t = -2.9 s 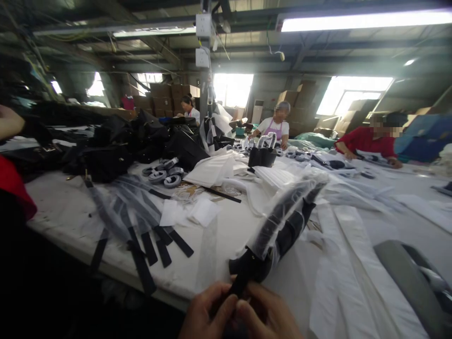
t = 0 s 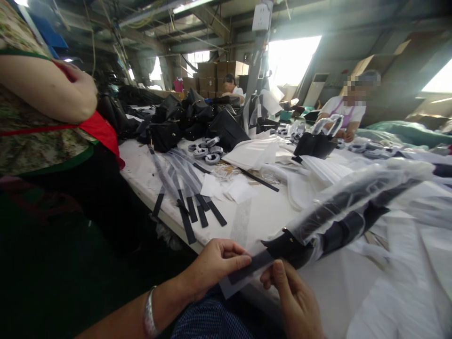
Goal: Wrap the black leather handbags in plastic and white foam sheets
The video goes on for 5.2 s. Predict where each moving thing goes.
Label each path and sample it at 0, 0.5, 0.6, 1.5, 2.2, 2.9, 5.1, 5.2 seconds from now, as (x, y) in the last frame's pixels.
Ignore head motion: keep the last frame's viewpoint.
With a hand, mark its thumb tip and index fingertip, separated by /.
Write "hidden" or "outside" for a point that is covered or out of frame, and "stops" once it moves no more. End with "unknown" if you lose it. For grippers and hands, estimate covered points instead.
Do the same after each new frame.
black leather handbag with plastic-wrapped handle: (339, 218) (340, 220) (339, 220) (334, 220) (331, 220) (336, 227) stops
small translucent white wrapping sheet: (244, 270) (251, 264) (251, 264) (248, 261) (257, 258) (256, 266) (268, 258) (268, 257)
left hand: (255, 259)/(252, 260) (261, 249)/(261, 252) (259, 246)/(261, 251) (257, 247)/(256, 250) (257, 271)/(269, 266) (246, 248)/(248, 257) (270, 263)/(267, 256) (269, 264)/(268, 257)
right hand: (274, 261)/(263, 276) (263, 252)/(263, 277) (263, 251)/(263, 276) (267, 249)/(265, 274) (285, 250)/(267, 272) (272, 248)/(267, 274) (308, 290)/(298, 291) (291, 272)/(283, 276)

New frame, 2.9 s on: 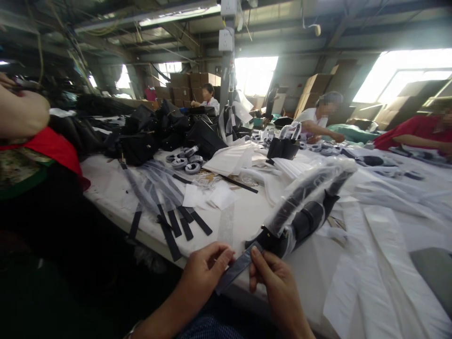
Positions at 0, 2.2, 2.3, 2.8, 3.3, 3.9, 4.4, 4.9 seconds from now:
black leather handbag with plastic-wrapped handle: (300, 218) (296, 219) (299, 219) (300, 217) (300, 221) (293, 213) (309, 212) (294, 206)
small translucent white wrapping sheet: (238, 267) (245, 259) (246, 258) (246, 261) (248, 273) (249, 274) (244, 287) (232, 278)
left hand: (230, 253)/(233, 261) (253, 262)/(250, 257) (252, 264)/(251, 258) (251, 265)/(253, 261) (259, 274)/(251, 278) (260, 279)/(254, 283) (257, 275)/(252, 277) (246, 268)/(243, 273)
right hand: (253, 247)/(251, 274) (284, 278)/(278, 282) (269, 266)/(265, 272) (255, 257)/(251, 266) (260, 265)/(256, 264) (249, 258)/(245, 257) (259, 259)/(236, 244) (248, 256)/(242, 267)

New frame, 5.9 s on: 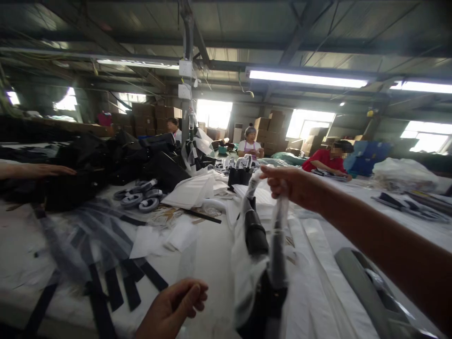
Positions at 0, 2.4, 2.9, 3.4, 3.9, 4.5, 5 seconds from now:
black leather handbag with plastic-wrapped handle: (260, 259) (257, 236) stops
coiled black strap in plastic wrap: hidden hidden (267, 199) (264, 196) (255, 197) (252, 201) (252, 202)
left hand: (201, 285)/(207, 293) (254, 238)/(254, 243) (267, 192)/(264, 200) (269, 194)/(266, 203) (255, 192)/(252, 196) (254, 198)/(249, 198) (253, 199)/(250, 198)

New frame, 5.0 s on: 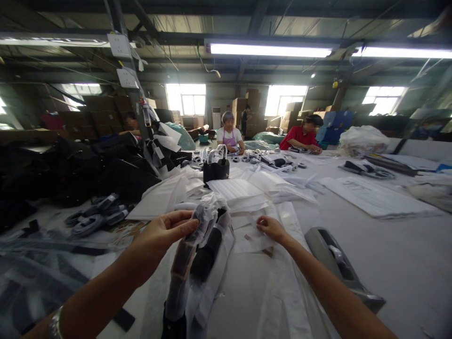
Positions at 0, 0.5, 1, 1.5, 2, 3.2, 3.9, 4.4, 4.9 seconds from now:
small white and brown paper strip: hidden (247, 248) (247, 248) (246, 253) (255, 245) (217, 246) (203, 242) (193, 239) (189, 243)
left hand: (200, 220)/(204, 214) (201, 221)/(205, 214) (198, 221)/(202, 214) (200, 222)/(202, 216) (199, 223)/(201, 216) (203, 226)/(203, 215) (203, 229)/(206, 214) (203, 226)/(187, 202) (203, 228)/(201, 216)
right hand: (254, 224)/(254, 220) (250, 239)/(250, 235) (253, 266)/(254, 261) (255, 265)/(256, 260) (258, 242)/(257, 245) (207, 234)/(197, 237) (211, 232)/(196, 223) unknown

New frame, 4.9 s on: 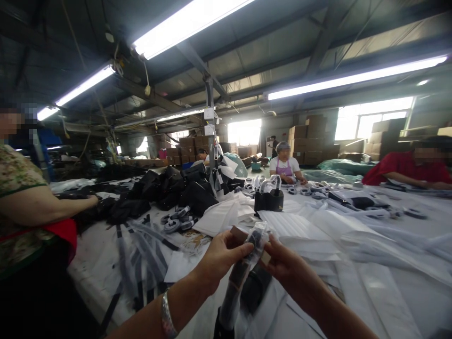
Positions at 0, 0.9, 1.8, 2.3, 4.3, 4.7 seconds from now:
left hand: (256, 246)/(254, 238) (253, 247)/(254, 242) (248, 244)/(251, 242) (243, 247)/(250, 230) unknown
right hand: (270, 235)/(259, 240) (256, 244)/(256, 239) (252, 247)/(256, 246) (250, 248)/(256, 249) outside outside

